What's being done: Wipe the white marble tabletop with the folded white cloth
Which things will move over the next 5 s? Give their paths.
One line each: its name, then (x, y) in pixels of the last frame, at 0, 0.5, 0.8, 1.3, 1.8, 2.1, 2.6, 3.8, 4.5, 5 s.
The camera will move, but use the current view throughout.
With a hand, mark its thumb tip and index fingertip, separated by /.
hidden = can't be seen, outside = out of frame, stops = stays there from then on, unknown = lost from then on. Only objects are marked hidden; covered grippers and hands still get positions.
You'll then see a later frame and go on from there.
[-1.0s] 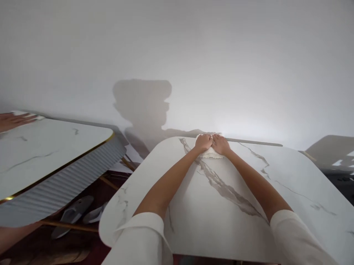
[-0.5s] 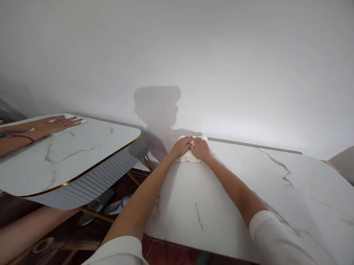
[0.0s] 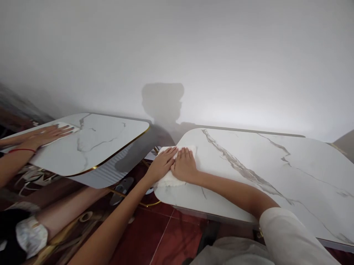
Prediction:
folded white cloth: (174, 166) (190, 184) (203, 158) (206, 135) (204, 138) (197, 156) (208, 191) (221, 136) (208, 175) (231, 179)
left hand: (174, 159)/(179, 151) (189, 173)/(192, 161) (202, 150)/(205, 142) (206, 129)/(209, 126) (205, 133)/(208, 129) (196, 149)/(202, 143) (206, 179)/(211, 166) (221, 130)/(225, 127) (207, 166)/(212, 157) (230, 170)/(231, 160)
right hand: (173, 163)/(180, 150) (191, 178)/(192, 163) (204, 153)/(205, 143) (207, 131)/(208, 126) (206, 135)/(209, 129) (197, 153)/(201, 143) (208, 187)/(210, 169) (223, 131)/(223, 127) (210, 171)/(210, 158) (233, 175)/(231, 162)

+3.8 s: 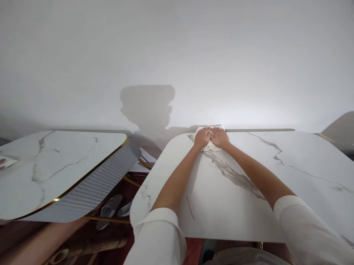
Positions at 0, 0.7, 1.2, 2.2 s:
folded white cloth: (211, 139) (197, 188) (223, 189) (217, 137)
left hand: (210, 133)/(214, 129) (195, 178)/(200, 166) (221, 179)/(222, 166) (216, 132)/(220, 129)
right hand: (212, 134)/(212, 129) (199, 184)/(198, 168) (225, 185)/(222, 169) (219, 133)/(218, 129)

